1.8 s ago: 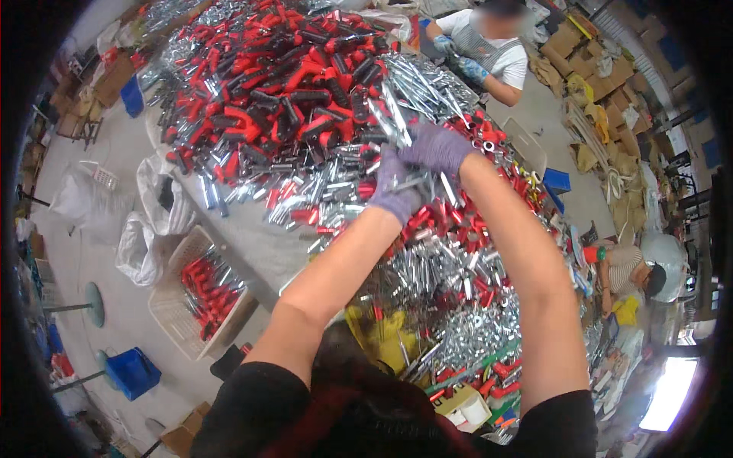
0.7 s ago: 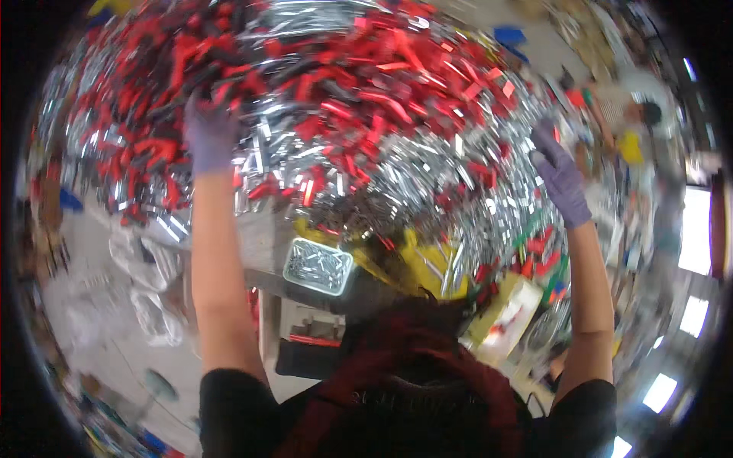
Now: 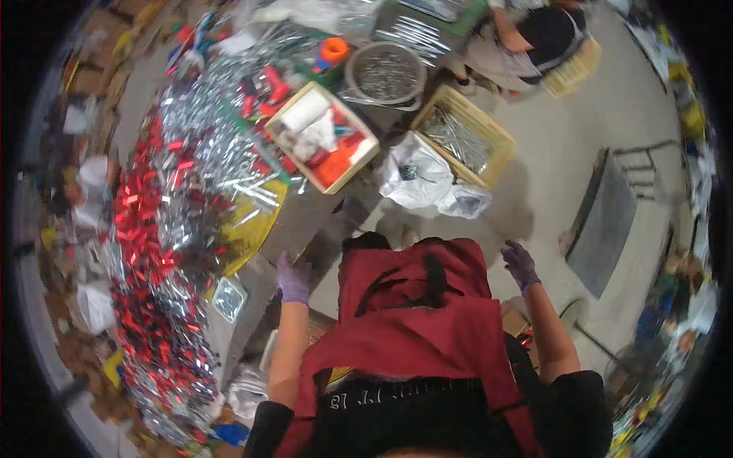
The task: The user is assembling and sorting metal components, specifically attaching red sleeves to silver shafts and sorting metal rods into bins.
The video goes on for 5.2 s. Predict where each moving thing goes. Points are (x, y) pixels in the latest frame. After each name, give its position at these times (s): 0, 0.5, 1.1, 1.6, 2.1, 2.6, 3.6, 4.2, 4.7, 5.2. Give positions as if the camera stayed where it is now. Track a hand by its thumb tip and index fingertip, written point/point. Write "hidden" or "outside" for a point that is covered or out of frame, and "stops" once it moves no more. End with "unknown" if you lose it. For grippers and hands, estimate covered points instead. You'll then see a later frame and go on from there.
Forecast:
left hand: (289, 257)/(293, 249) (423, 198)/(428, 198) (432, 150)/(439, 156) (434, 153)/(444, 162) (444, 146)/(437, 158) (430, 142)/(432, 140) (427, 138)/(427, 152) (424, 139)/(428, 148) (423, 140)/(427, 135) (426, 139)/(432, 136)
right hand: (502, 246)/(501, 242) (502, 250)/(503, 246) (452, 136)/(450, 129) (429, 120)/(429, 114) (430, 124)/(427, 117) (427, 123)/(425, 120) (429, 133)/(424, 120) (430, 132)/(424, 122) (428, 131)/(422, 125) (437, 136)/(433, 136)

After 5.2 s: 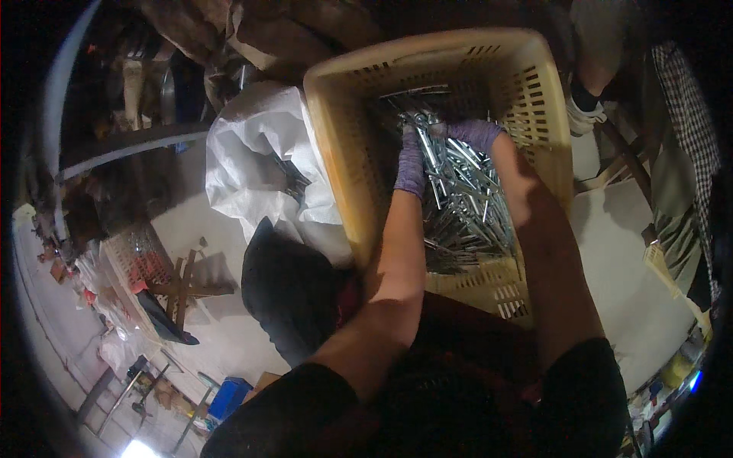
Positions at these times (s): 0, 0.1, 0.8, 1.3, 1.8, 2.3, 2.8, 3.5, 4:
bunch of silver metal rods: (429, 140) (425, 143) (448, 181) (394, 377) hidden hidden hidden hidden hidden
left hand: (403, 125)/(425, 126) (401, 129)/(426, 128) (435, 176)/(450, 180) (369, 403)/(384, 379) unknown
right hand: (433, 135)/(434, 126) (431, 142)/(439, 130) (453, 206)/(475, 170) outside/(425, 388) unknown

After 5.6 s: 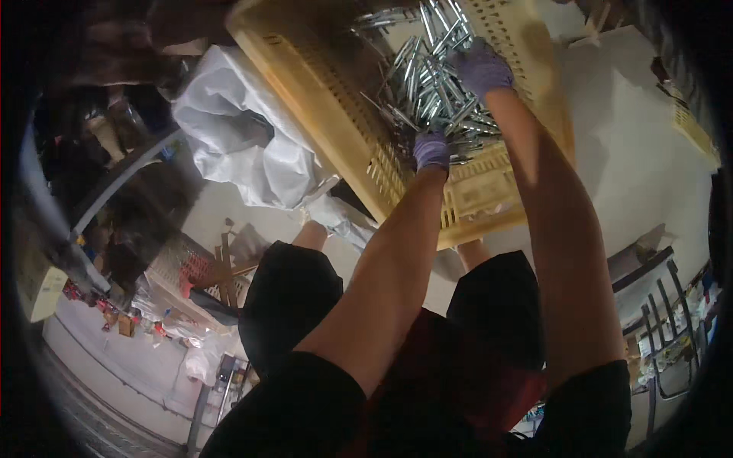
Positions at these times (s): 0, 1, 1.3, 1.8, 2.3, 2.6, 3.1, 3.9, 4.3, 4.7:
bunch of silver metal rods: hidden (427, 66) (434, 67) (439, 70) (441, 68) (446, 65) (468, 92) hidden (44, 262) (54, 248)
left hand: (429, 118)/(418, 137) (420, 94)/(395, 88) (419, 91)/(403, 93) (436, 76)/(418, 86) (417, 74)/(427, 81) (410, 69)/(422, 74) (439, 108)/(458, 111) (68, 371)/(63, 341) (49, 273)/(53, 256) (59, 250)/(61, 241)
right hand: (444, 56)/(471, 43) (447, 76)/(470, 53) (450, 74)/(469, 49) (458, 75)/(469, 50) (444, 86)/(451, 62) (432, 85)/(435, 72) (469, 148)/(472, 93) unknown

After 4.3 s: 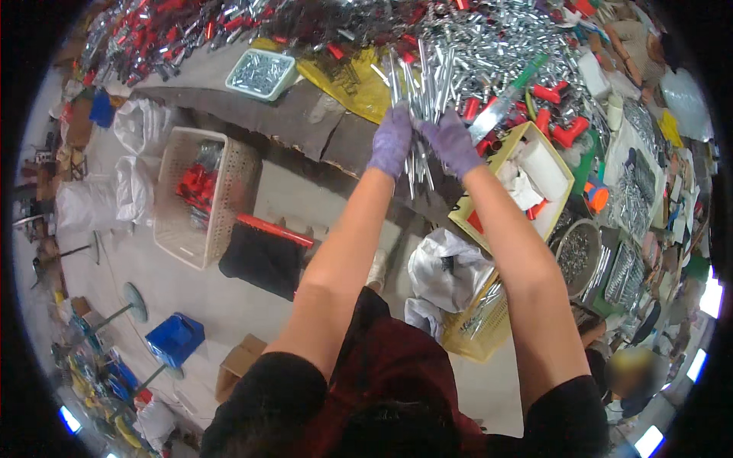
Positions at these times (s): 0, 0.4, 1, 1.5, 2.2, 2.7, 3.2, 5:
bunch of silver metal rods: (419, 101) (393, 91) stops
left hand: (407, 107)/(410, 112) (384, 92)/(369, 76) (277, 305)/(254, 292) (292, 265)/(288, 256) (226, 170)/(227, 171) (237, 169)/(236, 168) (232, 172)/(232, 170) (244, 146)/(242, 136)
right hand: (421, 123)/(442, 118) (455, 83)/(470, 70) (496, 313)/(510, 293) (437, 266)/(451, 242) (360, 141)/(371, 136) (423, 200)/(432, 204) (398, 181)/(410, 185) (382, 170)/(398, 162)

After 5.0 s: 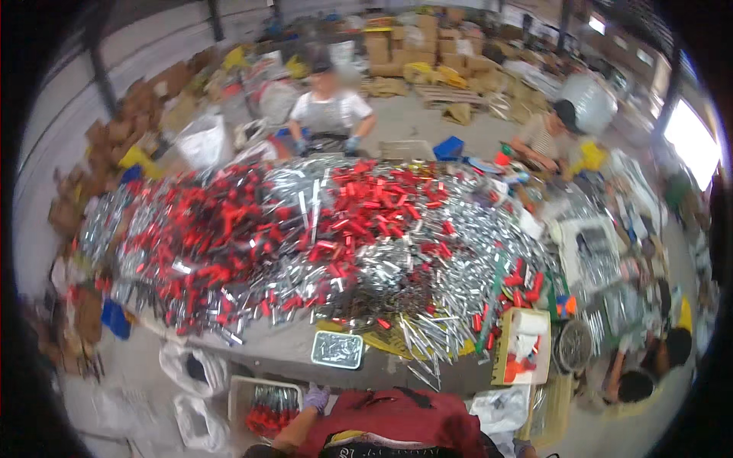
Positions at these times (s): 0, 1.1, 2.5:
left hand: (329, 396)/(322, 389) (328, 415)/(335, 413) (366, 415)/(365, 415)
right hand: (434, 376)/(441, 366) (457, 422)/(463, 425) outside

